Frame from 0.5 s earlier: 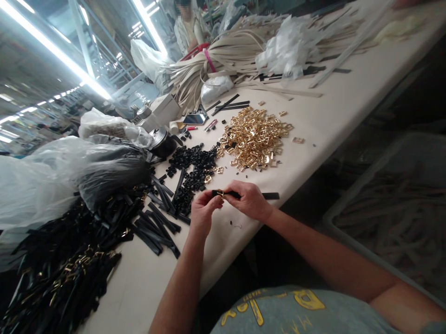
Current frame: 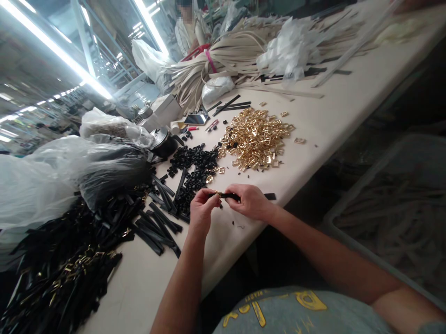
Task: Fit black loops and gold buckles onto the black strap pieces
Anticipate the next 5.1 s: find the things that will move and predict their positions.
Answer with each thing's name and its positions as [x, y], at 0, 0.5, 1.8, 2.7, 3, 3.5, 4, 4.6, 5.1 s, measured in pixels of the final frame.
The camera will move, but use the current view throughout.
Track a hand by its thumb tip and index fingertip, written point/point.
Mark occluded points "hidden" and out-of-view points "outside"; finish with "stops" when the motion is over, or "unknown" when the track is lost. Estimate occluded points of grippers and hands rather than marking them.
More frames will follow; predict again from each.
black strap piece: [240, 197] [232, 195] [220, 200] [215, 182] [212, 172] [212, 166] [211, 173] [201, 177] [205, 186]
gold buckle: [221, 195] [220, 194] hidden [215, 191] [217, 187] [221, 185] hidden hidden hidden
left hand: [220, 195]/[215, 194] [219, 194]/[216, 195] [219, 202]/[217, 198] [216, 193]/[216, 191] [223, 193]/[223, 191] [188, 189]/[187, 189] [204, 190]/[204, 189] stops
right hand: [229, 198]/[226, 198] [227, 197]/[226, 200] [222, 198]/[227, 202] [215, 195]/[214, 191] [216, 188]/[216, 187] [221, 185]/[223, 186] [220, 188]/[221, 188] [215, 190]/[216, 190] [214, 193]/[216, 195]

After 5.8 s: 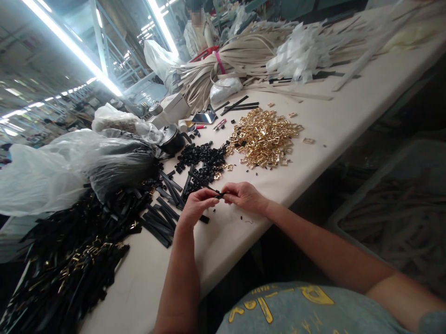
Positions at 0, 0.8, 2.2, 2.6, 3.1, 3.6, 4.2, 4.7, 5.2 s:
black strap piece: [213, 192] [213, 181] [205, 192] [204, 197] [207, 194] stops
left hand: [220, 200]/[217, 195] [222, 192]/[223, 187] [223, 199]/[223, 193] [223, 202]/[223, 195] [217, 193]/[223, 191] [222, 193]/[226, 191] [221, 193]/[218, 191] [218, 190]/[216, 189] [216, 190]/[216, 188]

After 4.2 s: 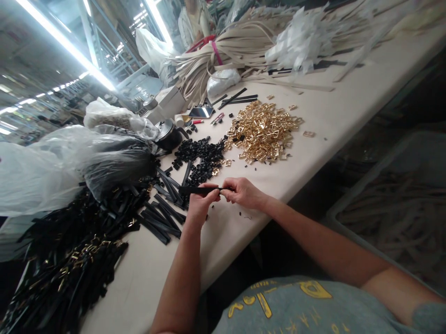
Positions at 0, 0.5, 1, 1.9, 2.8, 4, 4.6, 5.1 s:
black strap piece: [203, 190] [203, 190] [206, 190] [204, 189] [205, 185] [93, 231] hidden hidden
black strap piece: hidden hidden hidden hidden hidden hidden [154, 224] [156, 213]
left hand: [219, 190]/[216, 187] [216, 186]/[214, 185] [214, 186]/[214, 184] [221, 188]/[218, 185] [216, 187]/[212, 184] [98, 231]/[98, 235] [160, 218]/[149, 213] [156, 204]/[148, 199]
right hand: [221, 193]/[223, 196] [224, 190]/[219, 187] [224, 189]/[221, 189] [225, 186]/[217, 177] [224, 187]/[225, 191] unknown

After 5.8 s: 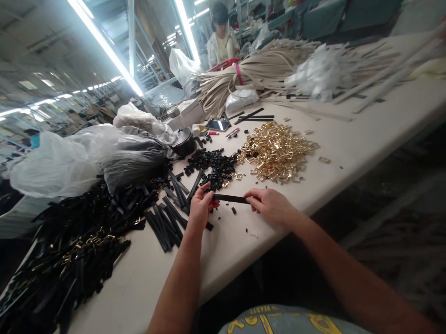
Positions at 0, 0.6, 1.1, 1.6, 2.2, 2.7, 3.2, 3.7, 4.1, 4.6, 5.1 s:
black strap piece: [231, 199] [244, 199] [246, 200] [251, 197] [249, 198] [255, 200] [260, 201] stops
small black loop: hidden hidden hidden hidden hidden hidden [216, 209] [220, 208] [224, 207] [220, 202] [226, 200]
left hand: [215, 191]/[210, 184] [221, 192]/[214, 184] [227, 197]/[225, 190] [221, 198]/[224, 206] [221, 192]/[223, 200] [223, 194]/[225, 200] [214, 206]/[212, 207] [222, 210]/[226, 208] [221, 209]/[226, 207] [220, 202]/[222, 199] [227, 200]/[223, 196]
right hand: [248, 199]/[244, 200] [230, 200]/[228, 193] [232, 199]/[232, 202] [237, 195]/[237, 198] [229, 200]/[230, 193] [232, 197]/[232, 198] [236, 199]/[235, 200] [235, 199]/[235, 201] [235, 199]/[235, 200] [234, 199]/[234, 200] [232, 201]/[234, 204]

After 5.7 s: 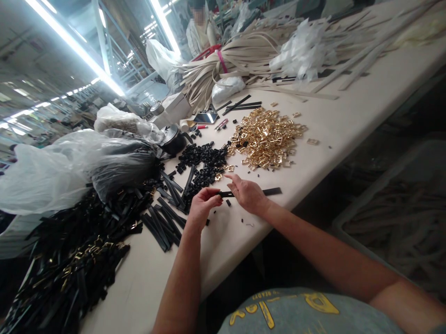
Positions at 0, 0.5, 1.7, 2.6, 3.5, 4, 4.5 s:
gold buckle: [218, 176] [218, 176] hidden [219, 181] [227, 186] [224, 185] [218, 179]
left hand: [222, 196]/[218, 191] [222, 192]/[218, 192] [220, 178]/[218, 177] [219, 182]/[217, 184] [233, 189]/[229, 188] [227, 189]/[225, 183] [217, 181]/[215, 180]
right hand: [228, 186]/[224, 177] [221, 198]/[223, 195] [233, 178]/[232, 178] [231, 179]/[229, 179] [229, 184]/[228, 182] [229, 185]/[227, 185] [228, 186]/[223, 186]

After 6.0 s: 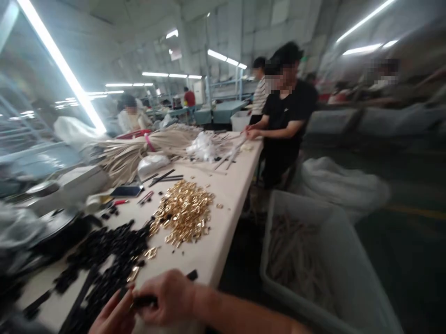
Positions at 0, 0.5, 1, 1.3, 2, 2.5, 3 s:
black strap piece: [164, 290] [167, 288] [168, 286] [165, 286] [153, 286] [158, 283] [160, 279]
gold buckle: [131, 295] [133, 295] [134, 296] [135, 296] [134, 293] [139, 287] [142, 284]

